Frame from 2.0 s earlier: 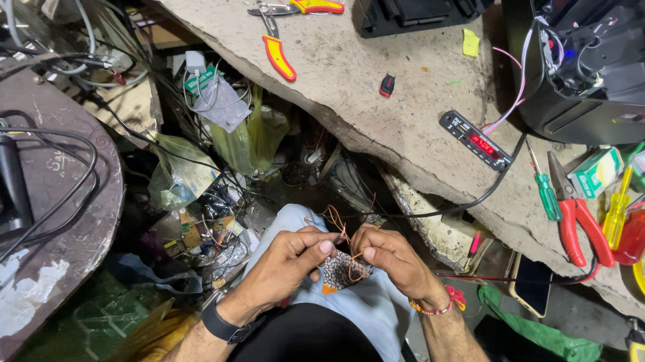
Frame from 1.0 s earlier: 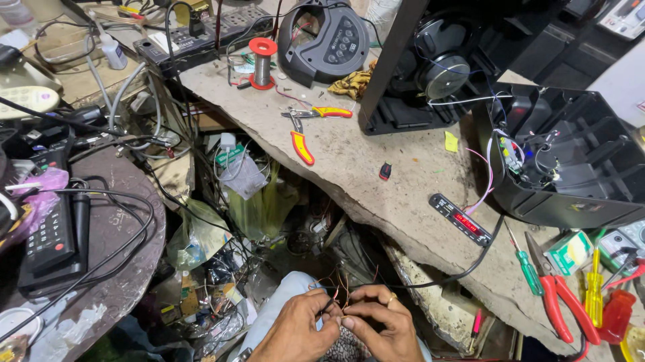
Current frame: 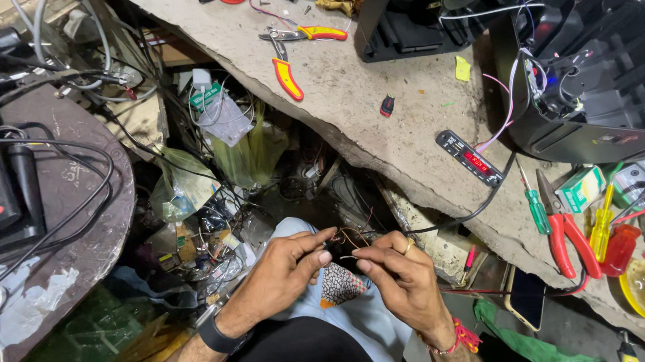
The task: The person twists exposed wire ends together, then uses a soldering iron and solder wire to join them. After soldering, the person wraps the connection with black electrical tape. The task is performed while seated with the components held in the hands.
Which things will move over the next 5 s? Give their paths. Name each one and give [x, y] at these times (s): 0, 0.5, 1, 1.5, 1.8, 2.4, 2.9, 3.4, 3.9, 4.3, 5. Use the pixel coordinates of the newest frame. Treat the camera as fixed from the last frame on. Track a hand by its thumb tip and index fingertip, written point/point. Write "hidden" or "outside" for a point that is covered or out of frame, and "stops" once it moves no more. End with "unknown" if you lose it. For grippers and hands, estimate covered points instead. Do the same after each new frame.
black cable with red and white RCA plugs: [326, 243] [318, 270] hidden hidden hidden hidden hidden hidden hidden hidden hidden
thin orange wire: [353, 239] [334, 248] [332, 241] [327, 236] [306, 239] [296, 244] [298, 240] [310, 248] [306, 250] [303, 243] [316, 252]
left hand: [327, 254]/[333, 229] [321, 275]/[325, 261] [320, 269]/[322, 264] [314, 267]/[319, 261] [301, 273]/[305, 269] [290, 283]/[296, 278] [299, 284]/[304, 273] [309, 293]/[316, 286] [308, 294]/[314, 293] [306, 283]/[310, 278] [322, 299]/[327, 282]
right hand: [363, 264]/[358, 253] [340, 272]/[340, 262] [336, 263]/[336, 255] [335, 258]/[333, 249] [313, 271]/[314, 259] [304, 278]/[305, 272] [320, 278]/[315, 270] [331, 287]/[322, 278] [329, 292]/[321, 288] [319, 279]/[319, 275] [343, 286]/[346, 283]

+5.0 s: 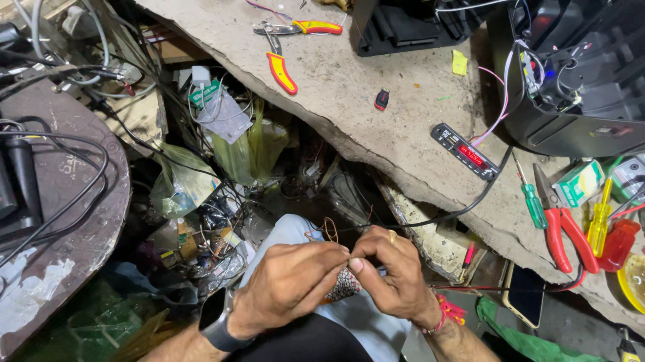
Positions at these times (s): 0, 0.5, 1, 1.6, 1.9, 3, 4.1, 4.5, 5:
thin orange wire: [330, 227] [331, 208] [319, 215] [315, 218] [313, 209] [297, 207] [308, 217] [313, 224] [335, 232]
left hand: [338, 272]/[343, 254] [329, 238]/[327, 222] [305, 246]/[302, 239] [309, 253]/[310, 242] [315, 243]/[311, 236] [308, 253]/[307, 241] [298, 250]/[294, 246] [309, 255]/[304, 248] [319, 244]/[319, 236]
right hand: [356, 262]/[360, 258] [338, 244]/[338, 221] [320, 244]/[319, 228] [330, 243]/[329, 252] [338, 236]/[331, 228] [331, 256]/[330, 232] [314, 247]/[309, 236] [321, 256]/[327, 250] [334, 253]/[345, 222]

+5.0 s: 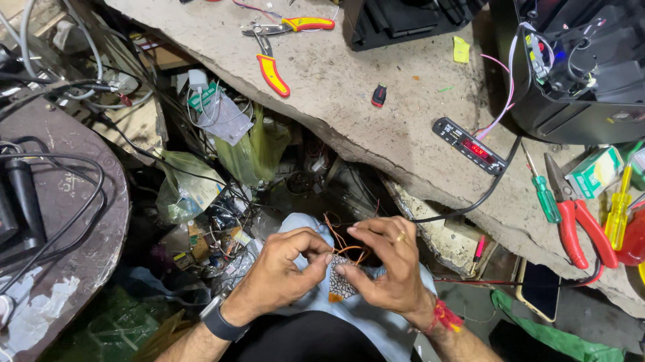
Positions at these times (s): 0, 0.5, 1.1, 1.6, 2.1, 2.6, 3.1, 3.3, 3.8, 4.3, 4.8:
black cable with red and white RCA plugs: hidden hidden hidden hidden hidden hidden hidden hidden [338, 258] [332, 254] [349, 274]
thin orange wire: [343, 247] [332, 222] [346, 282] [355, 286] [362, 296] [351, 283] [345, 304] [352, 310] [354, 307] [331, 289] [382, 303]
left hand: [328, 260]/[328, 252] [336, 259]/[334, 255] [339, 270]/[342, 254] [335, 263]/[333, 254] [343, 278]/[347, 264] [345, 269]/[340, 260] [345, 279]/[343, 271] [347, 290]/[345, 278] [337, 277]/[339, 264] [329, 270]/[331, 263] [337, 293]/[336, 280]
right hand: [343, 268]/[352, 238] [345, 256]/[347, 249] [350, 257]/[347, 261] [347, 256]/[350, 244] [353, 272]/[357, 271] [385, 253]/[368, 235] [354, 274]/[351, 273] [358, 279]/[357, 281] [353, 266]/[352, 272] [345, 264]/[342, 265] [390, 278]/[388, 276]

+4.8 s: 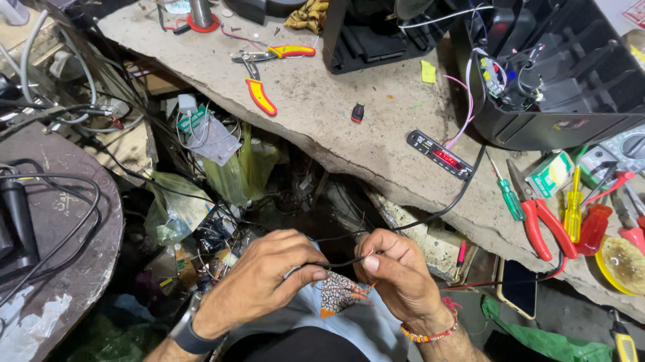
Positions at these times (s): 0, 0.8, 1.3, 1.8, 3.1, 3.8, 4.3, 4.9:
black cable with red and white RCA plugs: [335, 264] [335, 129] [332, 117] [328, 115] stops
thin orange wire: [365, 289] [314, 178] [333, 182] [326, 183] [319, 193] stops
red spool of solder wire: [201, 12] [201, 12] [201, 12] [201, 12] outside [321, 232] [311, 256] [329, 270]
round yellow tin of flux: [605, 259] [605, 259] [605, 259] [605, 259] [605, 259] [605, 259] [605, 259] [613, 272]
left hand: [323, 275]/[322, 264] [317, 116]/[335, 101] [320, 140]/[348, 113] [310, 153]/[306, 127] outside [323, 239]/[330, 210] [333, 267]/[341, 257] [365, 282]/[353, 253]
right hand: [370, 261]/[368, 260] [337, 221]/[337, 184] [323, 237]/[322, 216] [363, 199]/[376, 185] [379, 258]/[387, 248] [397, 236]/[408, 238] [453, 289]/[504, 259] [600, 261]/outside

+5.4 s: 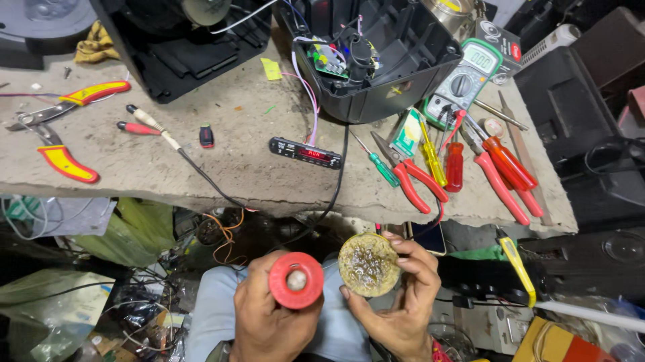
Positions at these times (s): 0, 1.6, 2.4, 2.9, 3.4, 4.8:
thin orange wire: [224, 231] [223, 219] [213, 219] [228, 220] [234, 230] [147, 261]
red spool of solder wire: [295, 284] [116, 307] [88, 259] [131, 256] [130, 257] [17, 322]
round yellow tin of flux: [369, 264] hidden [473, 186] stops
yellow-handled soldering iron: [514, 260] hidden hidden [457, 260] [421, 268] [143, 272]
left hand: [319, 278]/[293, 260] [202, 269]/[174, 266] [177, 239]/[158, 231] [200, 245]/[192, 227] [199, 248]/[195, 231] [99, 268]/[97, 268]

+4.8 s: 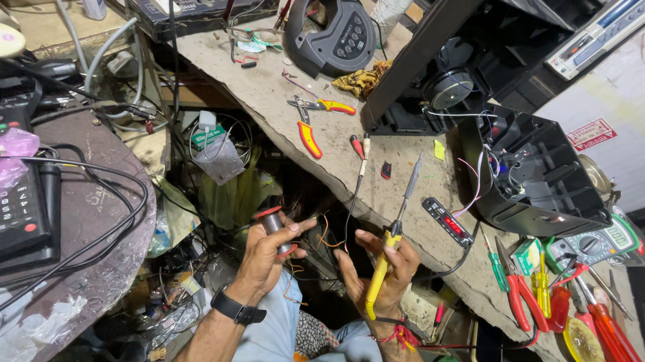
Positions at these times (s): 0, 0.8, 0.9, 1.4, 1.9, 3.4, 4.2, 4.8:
thin orange wire: [322, 239] [364, 265] [359, 270] [352, 271] [365, 282] stops
red spool of solder wire: [274, 231] [321, 265] [318, 265] [317, 253] [326, 251] stops
yellow-handled soldering iron: [387, 251] [425, 256] [421, 255] [422, 252] [440, 270] [421, 338] [420, 337] [416, 333]
left hand: [295, 225]/[289, 223] [340, 264]/[338, 257] [338, 259]/[334, 253] [344, 252]/[334, 253] [358, 259]/[345, 257] [354, 258]/[343, 254] stops
right hand: [341, 253]/[388, 244] [383, 251]/[432, 251] [382, 251]/[431, 251] [384, 251]/[431, 247] [404, 270]/[448, 265] [414, 339]/[425, 326] [414, 334]/[423, 321] [409, 331]/[418, 317]

